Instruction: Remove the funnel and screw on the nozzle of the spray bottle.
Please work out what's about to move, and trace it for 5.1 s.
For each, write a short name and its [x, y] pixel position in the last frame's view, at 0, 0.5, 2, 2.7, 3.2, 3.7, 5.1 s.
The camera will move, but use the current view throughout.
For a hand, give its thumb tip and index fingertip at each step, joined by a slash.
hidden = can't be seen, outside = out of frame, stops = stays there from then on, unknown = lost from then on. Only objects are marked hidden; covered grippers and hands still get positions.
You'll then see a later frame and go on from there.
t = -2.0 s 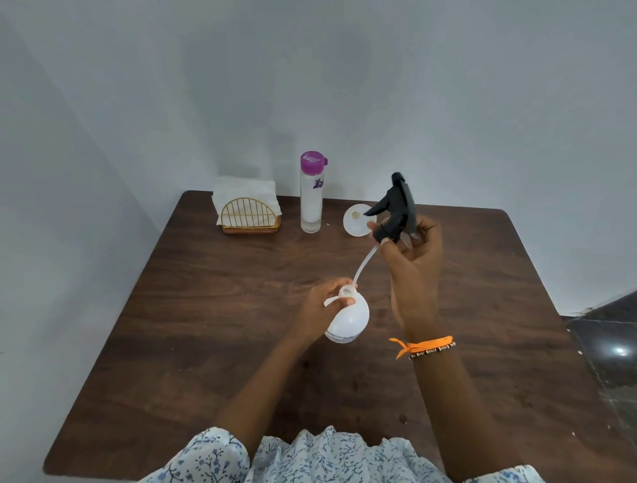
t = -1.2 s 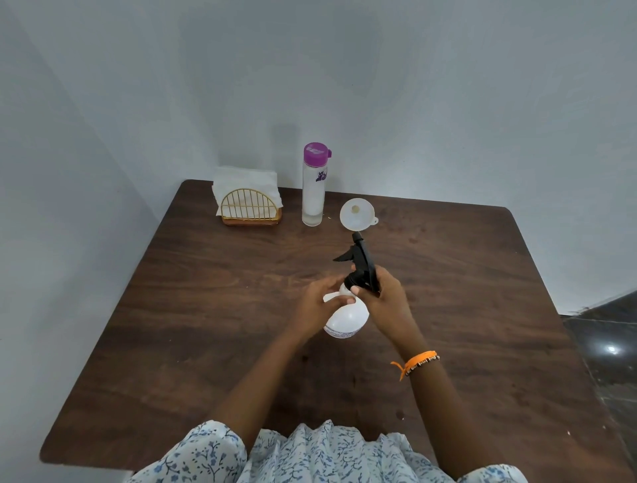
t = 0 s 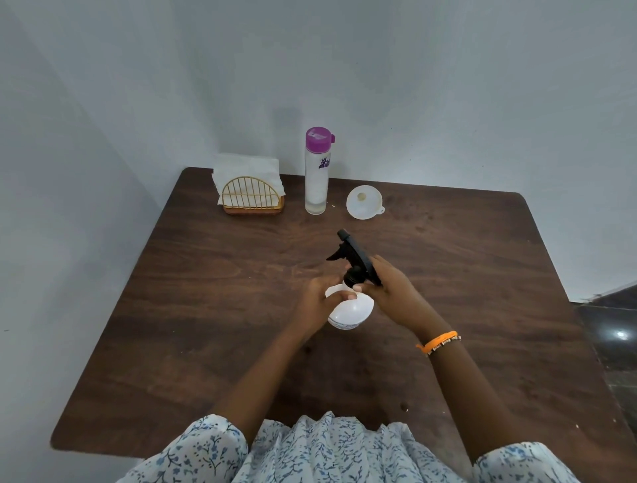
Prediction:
black spray nozzle: [355, 260] [357, 263] [354, 260] [373, 260] [371, 257] [354, 260] [361, 263]
right hand: [355, 285]/[351, 273] [344, 279]/[357, 270] [349, 288]/[357, 279] [354, 286]/[353, 266] [352, 275]/[351, 269] [342, 285]/[342, 280] [336, 285]/[355, 277]

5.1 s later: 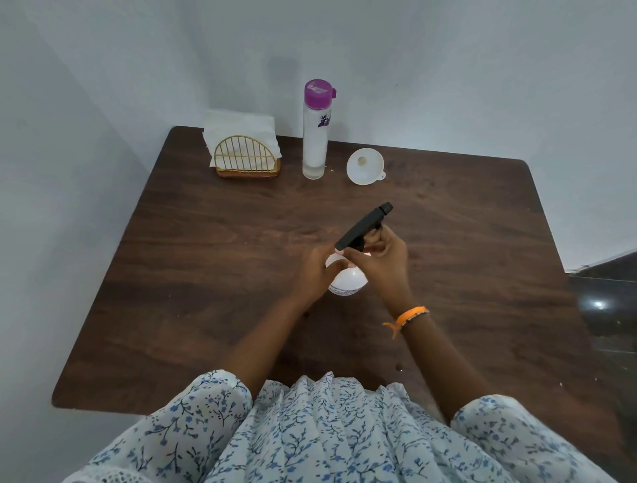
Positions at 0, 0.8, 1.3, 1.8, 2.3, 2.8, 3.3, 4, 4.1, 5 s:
black spray nozzle: [362, 228] [374, 216] [369, 205] [351, 227] [360, 227] [361, 227] [360, 227] [363, 227] stops
left hand: [348, 259]/[350, 257] [353, 260]/[354, 254] [351, 261]/[350, 257] [353, 261]/[351, 251] [340, 257]/[348, 252] [345, 260]/[350, 260] [348, 261]/[349, 254] [343, 260]/[348, 246] [342, 259]/[347, 246] [354, 265]/[359, 235]
right hand: [336, 250]/[355, 243] [350, 239]/[351, 221] [359, 233]/[363, 228] [352, 249]/[349, 238] [337, 251]/[347, 236] [342, 252]/[360, 249] [350, 257]/[350, 234] [347, 252]/[356, 241] [344, 251]/[356, 238] [351, 253]/[352, 242]

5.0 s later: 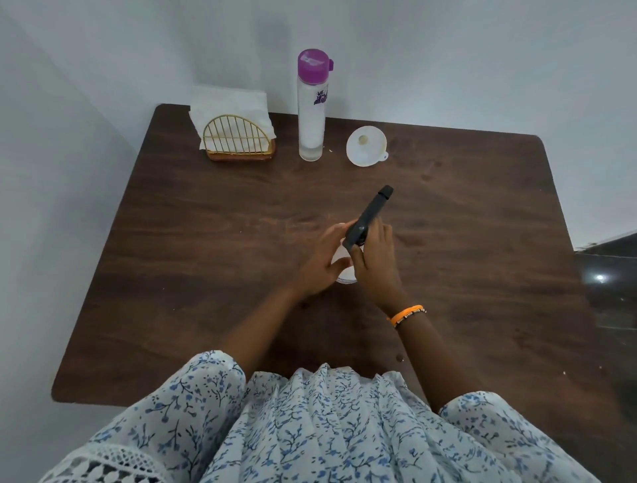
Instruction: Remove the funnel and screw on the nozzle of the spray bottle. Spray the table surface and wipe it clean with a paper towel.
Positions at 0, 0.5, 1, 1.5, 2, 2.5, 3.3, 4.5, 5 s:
black spray nozzle: [366, 218] [369, 212] [387, 205] [332, 226] [320, 225] [412, 223] [458, 172] [444, 82] [441, 86]
white spray bottle: [344, 268] [346, 260] [354, 278] [349, 309] [340, 306] [403, 300] [429, 231] [418, 137] [420, 135]
left hand: [354, 256]/[360, 223] [358, 247]/[356, 221] [366, 306]/[346, 248] [306, 282]/[307, 277] [286, 280]/[286, 278] [335, 267]/[336, 266] [369, 229]/[373, 229] [378, 168]/[384, 166] [313, 190]/[320, 184]
right hand: [351, 244]/[352, 231] [348, 235]/[351, 230] [354, 216]/[368, 219] [310, 234]/[309, 236] [297, 240]/[298, 239] [390, 230]/[390, 231] [441, 170]/[444, 164] [435, 100]/[464, 94] [350, 177]/[352, 171]

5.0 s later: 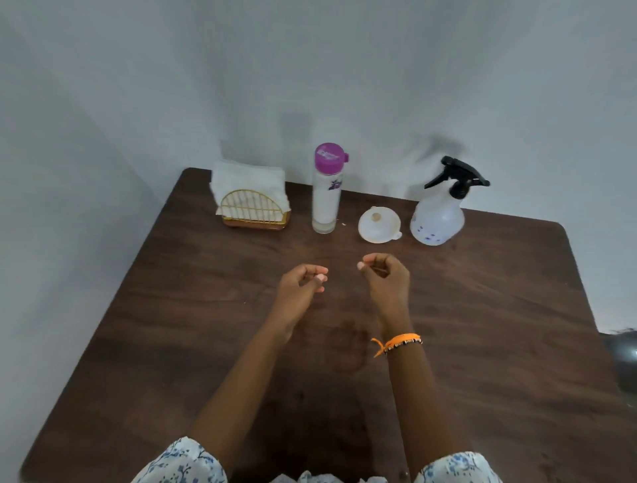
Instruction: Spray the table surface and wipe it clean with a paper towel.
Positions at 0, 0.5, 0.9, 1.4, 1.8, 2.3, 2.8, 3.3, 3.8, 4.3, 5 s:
white paper towel: hidden hidden [252, 183] [252, 181] [259, 181] [263, 190] [249, 182] [266, 177] [261, 183] [309, 292] [274, 310]
left hand: [321, 274]/[329, 269] [242, 238]/[246, 229] [215, 184]/[200, 182] [221, 179]/[227, 177] [222, 181]/[225, 178] [223, 186]/[227, 185] [220, 182]/[226, 179] [219, 182]/[226, 180] [227, 185]/[228, 179] [209, 230]/[207, 221] [229, 320]/[238, 313]
right hand: [360, 264]/[363, 259] [284, 208]/[285, 197] [279, 193]/[284, 184] [280, 184]/[279, 184] [290, 176]/[289, 172] [291, 192]/[293, 190] [275, 179]/[266, 173] [293, 172]/[287, 165] [288, 177]/[284, 171] [332, 273]/[323, 275] [286, 318]/[286, 307]

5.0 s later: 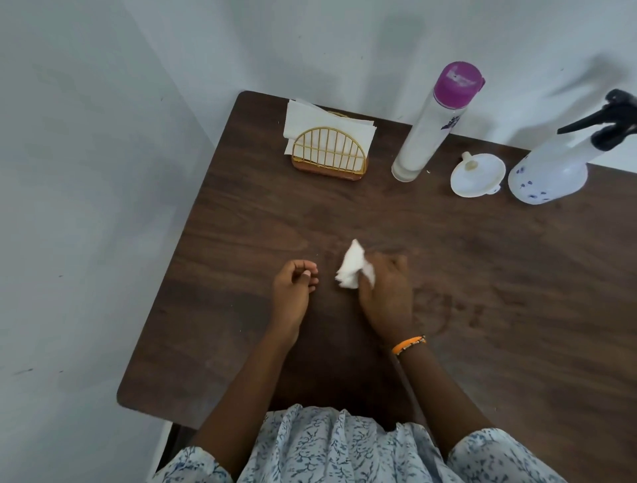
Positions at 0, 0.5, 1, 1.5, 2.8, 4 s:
white paper towel: [353, 266] [313, 213] [388, 222] [329, 204] [544, 304] [442, 256]
left hand: [304, 273]/[316, 268] [293, 252]/[302, 245] [286, 248]/[295, 239] [280, 243]/[289, 233] [438, 299]/[458, 301] [422, 270]/[437, 267]
right hand: [366, 276]/[366, 263] [318, 230]/[319, 206] [377, 243]/[389, 215] [340, 228]/[326, 200] [544, 328]/[539, 295] [448, 270]/[430, 257]

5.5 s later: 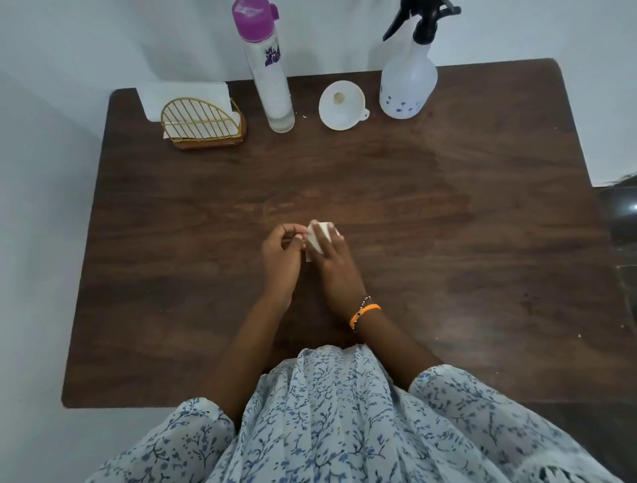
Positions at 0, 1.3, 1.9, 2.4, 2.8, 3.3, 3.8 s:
white paper towel: [318, 237] [356, 305] [514, 339] [633, 341] outside outside outside
left hand: [298, 236]/[306, 231] [359, 266]/[370, 262] [460, 305]/[473, 304] [588, 322]/[611, 329] outside outside [609, 209]/[611, 210]
right hand: [313, 262]/[303, 239] [348, 302]/[343, 284] [512, 341]/[503, 307] [626, 341]/[619, 327] outside outside outside

